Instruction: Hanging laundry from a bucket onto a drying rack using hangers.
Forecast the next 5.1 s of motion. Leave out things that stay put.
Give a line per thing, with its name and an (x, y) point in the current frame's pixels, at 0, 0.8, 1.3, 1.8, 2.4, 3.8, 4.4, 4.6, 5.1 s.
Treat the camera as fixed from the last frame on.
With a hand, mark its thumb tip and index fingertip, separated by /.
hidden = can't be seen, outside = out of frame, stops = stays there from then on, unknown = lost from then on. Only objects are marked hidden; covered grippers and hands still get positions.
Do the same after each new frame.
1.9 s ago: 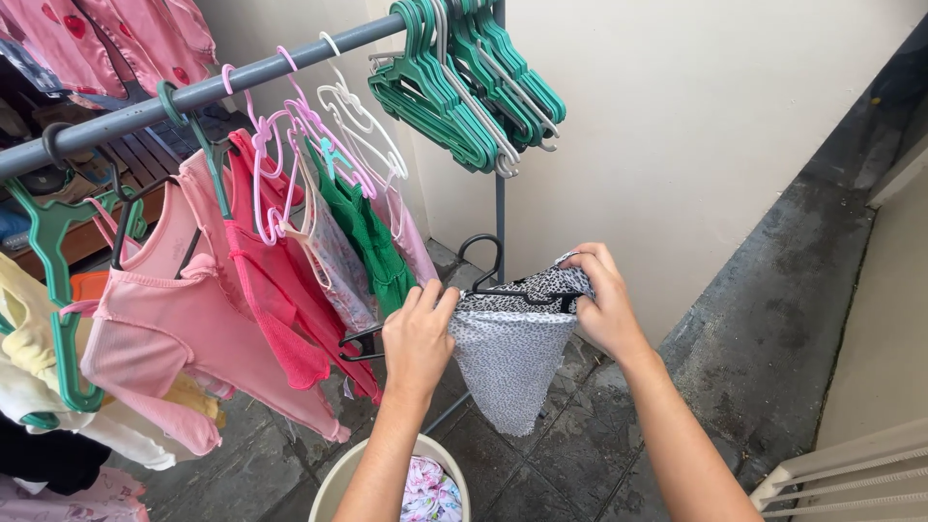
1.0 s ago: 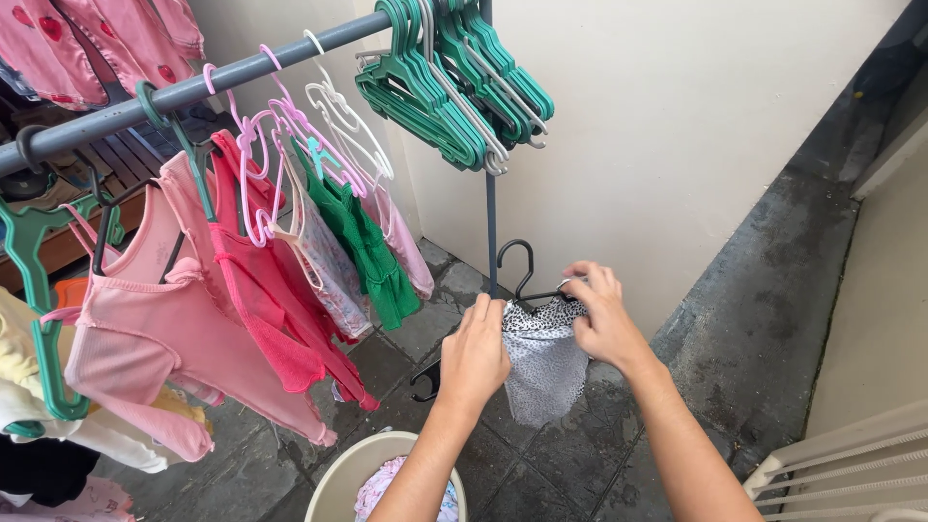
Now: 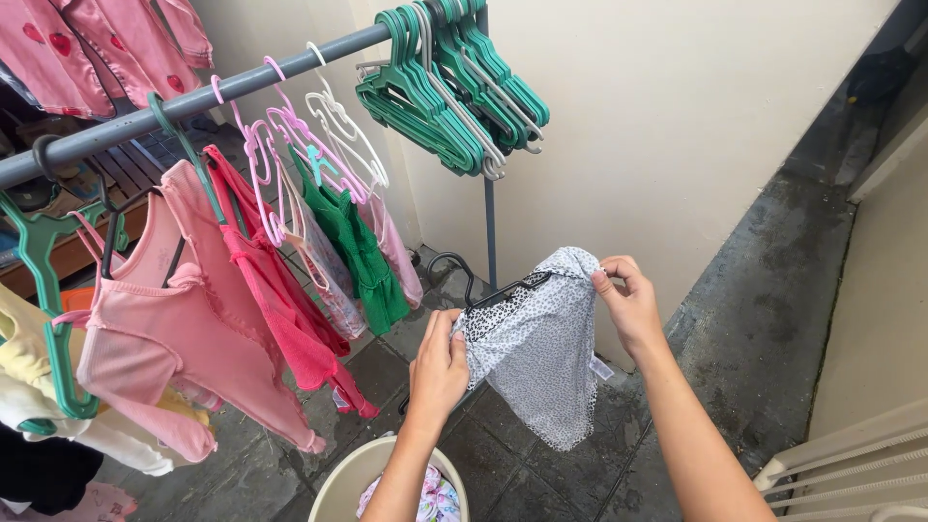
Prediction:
black-and-white speckled shirt: (542, 345) (518, 350) (519, 361) (514, 357) (517, 350) (521, 360) (463, 273) (457, 268) (446, 272)
black plastic hanger: (473, 303) (487, 310) (493, 314) (491, 304) (510, 291) (500, 291) (467, 253) (466, 244) (411, 180)
left hand: (458, 332)/(458, 317) (466, 338)/(471, 321) (473, 338)/(478, 323) (470, 330)/(471, 312) (434, 321)/(432, 315) (452, 336)/(445, 315) (495, 324)/(472, 306) (511, 323)/(477, 272) (270, 206)/(263, 176)
right hand: (594, 273)/(595, 276) (583, 282)/(569, 281) (585, 289)/(593, 290) (559, 302)/(556, 296) (590, 297)/(572, 288) (572, 287)/(568, 290) (473, 288)/(470, 300) (473, 264)/(466, 272) (433, 200)/(433, 204)

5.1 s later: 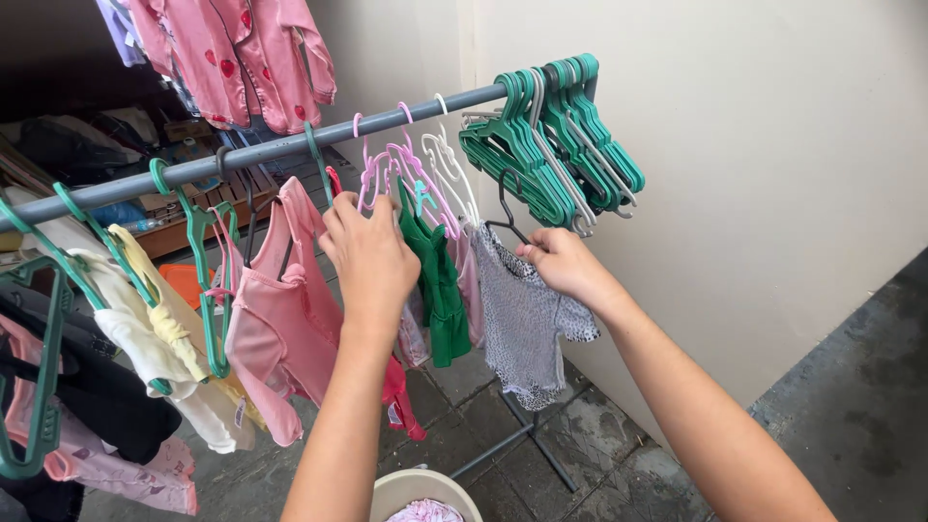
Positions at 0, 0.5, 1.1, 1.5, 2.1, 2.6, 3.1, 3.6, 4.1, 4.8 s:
black-and-white speckled shirt: (522, 319) (486, 244) (495, 252) (500, 218) stops
black plastic hanger: (510, 228) (455, 138) (470, 130) (454, 124) hidden hidden hidden hidden hidden hidden
bundle of pastel laundry: (426, 513) (426, 513) (426, 513) (426, 513) (426, 513) outside outside outside outside outside
left hand: (389, 232)/(390, 206) (390, 226)/(383, 204) (406, 206)/(379, 180) (401, 337)/(400, 327) outside/(351, 516) outside outside outside outside outside
right hand: (524, 249)/(523, 252) (465, 159)/(470, 164) (481, 165)/(486, 161) (485, 260)/(486, 253) (424, 486)/(417, 478) outside outside outside outside/(459, 521) outside/(413, 481)

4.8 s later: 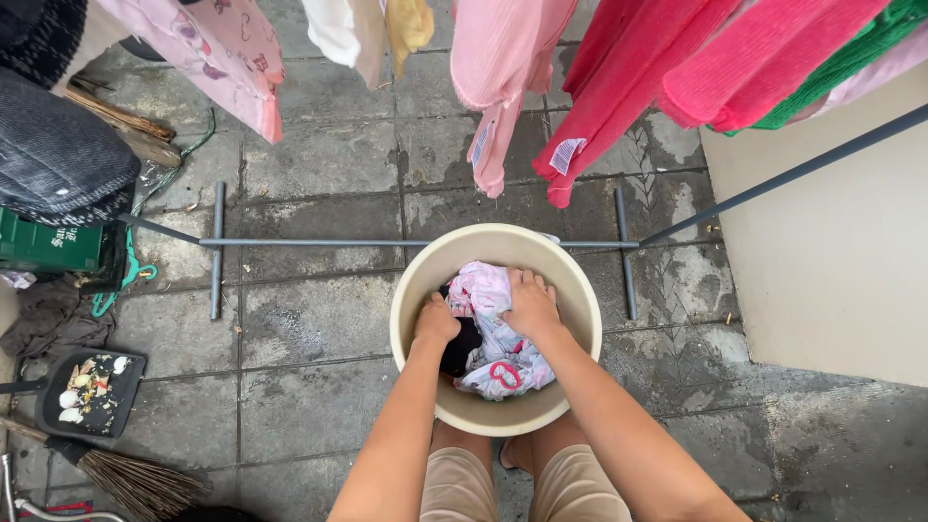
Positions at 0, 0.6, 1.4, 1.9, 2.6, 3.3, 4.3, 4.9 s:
white floral shirt with red trim: (454, 297) (463, 294) (483, 327) (545, 311) (824, 324) (904, 399) outside outside
bundle of pastel laundry: (500, 331) (504, 333) (505, 358) stops
left hand: (449, 319)/(437, 300) (457, 290)/(457, 283) (460, 301)/(472, 295) (484, 257)/(486, 246) (782, 300)/(833, 274) (807, 319)/(895, 291) outside outside
right hand: (501, 320)/(510, 269) (521, 362)/(502, 341) (533, 333)/(541, 325) (632, 261)/(629, 258) outside outside outside outside

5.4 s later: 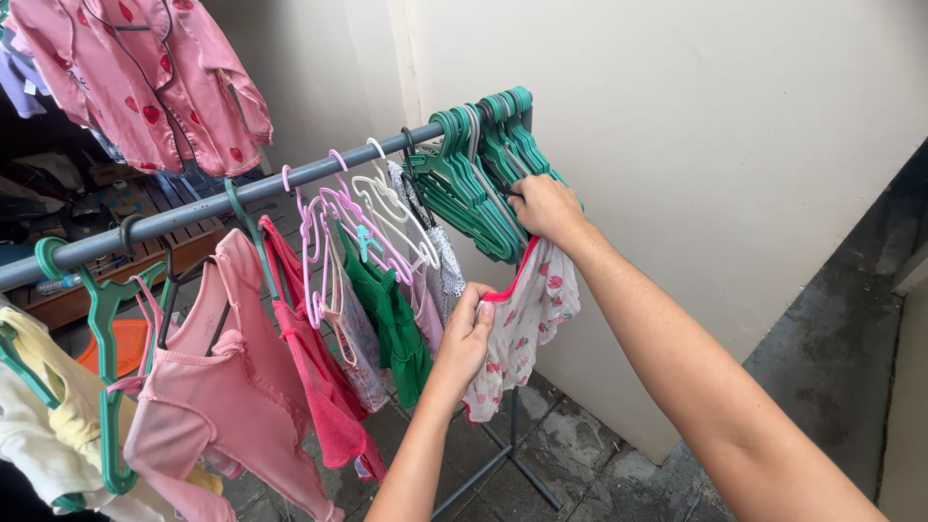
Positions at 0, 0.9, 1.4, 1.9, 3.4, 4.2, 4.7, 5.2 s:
white floral shirt with red trim: (519, 322) (523, 448) (484, 417) (544, 469) (478, 406) (495, 428) (519, 421) (526, 397)
black plastic hanger: (493, 171) (574, 345) (614, 381) (582, 371) (463, 329) (480, 348) (502, 347) (536, 321)
left hand: (491, 301)/(494, 300) (518, 391)/(520, 389) (498, 386)/(502, 382) (556, 391)/(570, 377) (429, 349)/(431, 331) (443, 366)/(450, 352) (453, 378)/(450, 362) (384, 373)/(394, 340)
right hand: (514, 201)/(513, 195) (648, 377)/(643, 372) (706, 404)/(693, 398) (675, 385)/(662, 381) (592, 376)/(578, 371) (580, 345)/(572, 343) (580, 353)/(578, 351) (622, 325)/(618, 326)

